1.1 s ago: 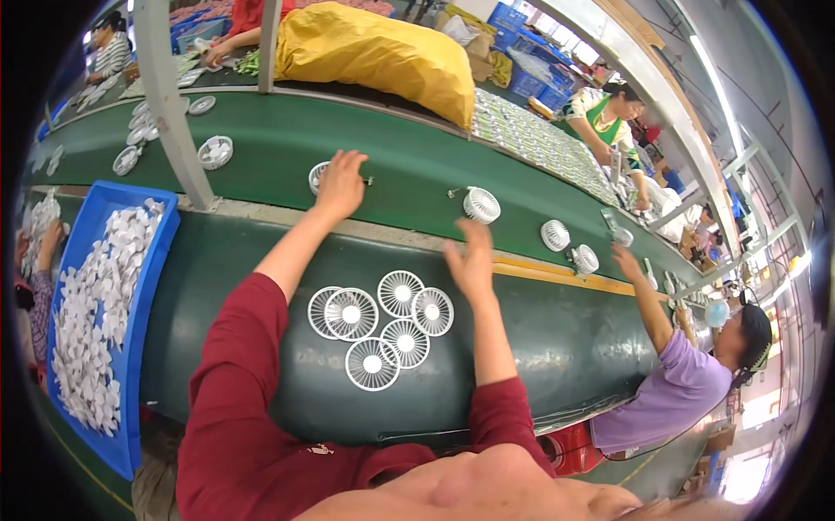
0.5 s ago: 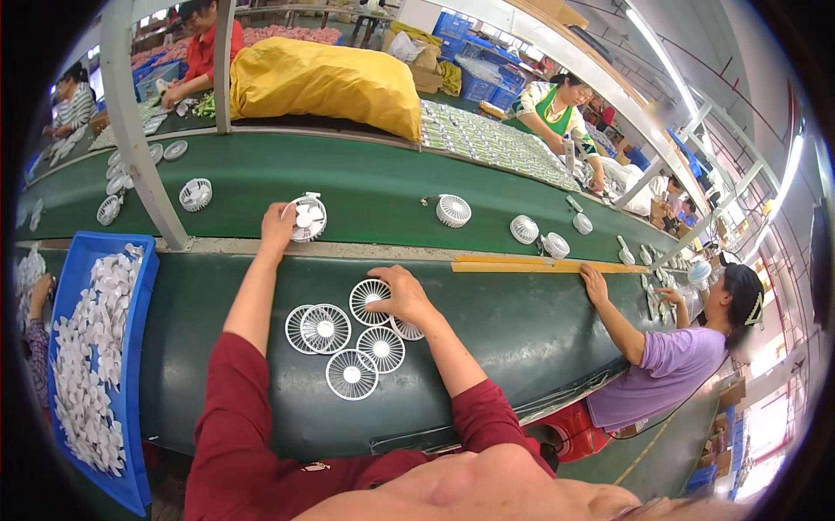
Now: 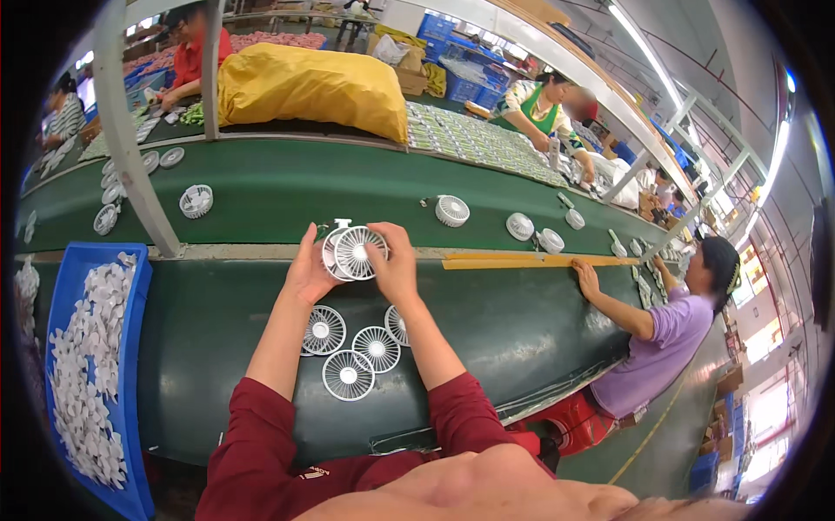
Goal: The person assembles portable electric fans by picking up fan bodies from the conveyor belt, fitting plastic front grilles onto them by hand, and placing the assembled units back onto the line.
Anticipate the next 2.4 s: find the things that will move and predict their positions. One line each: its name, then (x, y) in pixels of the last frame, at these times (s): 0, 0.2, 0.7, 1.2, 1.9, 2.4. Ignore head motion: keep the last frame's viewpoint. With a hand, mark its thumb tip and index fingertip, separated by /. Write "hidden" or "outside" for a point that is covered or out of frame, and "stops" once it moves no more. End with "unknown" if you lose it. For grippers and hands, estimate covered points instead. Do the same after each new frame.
white fan body with circuit board: (342, 253) (341, 256) (337, 248) (345, 242) (429, 230) (429, 230)
round white fan grille: (360, 253) (345, 257) (347, 249) (353, 242) (434, 226) (434, 226)
white fan body with circuit board: (196, 201) (196, 201) (196, 201) (196, 201) (235, 198) (265, 218)
round white fan grille: (403, 324) (403, 324) (403, 324) (403, 324) (403, 324) (410, 307)
left hand: (312, 226)/(339, 228) (324, 228)/(345, 228) (320, 234)/(327, 228) (337, 243)/(330, 223) (256, 199)/(243, 185) (245, 212)/(243, 209)
right hand: (367, 245)/(368, 225) (349, 262)/(349, 230) (341, 270)/(350, 223) (354, 256)/(346, 228) (408, 303)/(410, 267) (404, 325)/(401, 297)

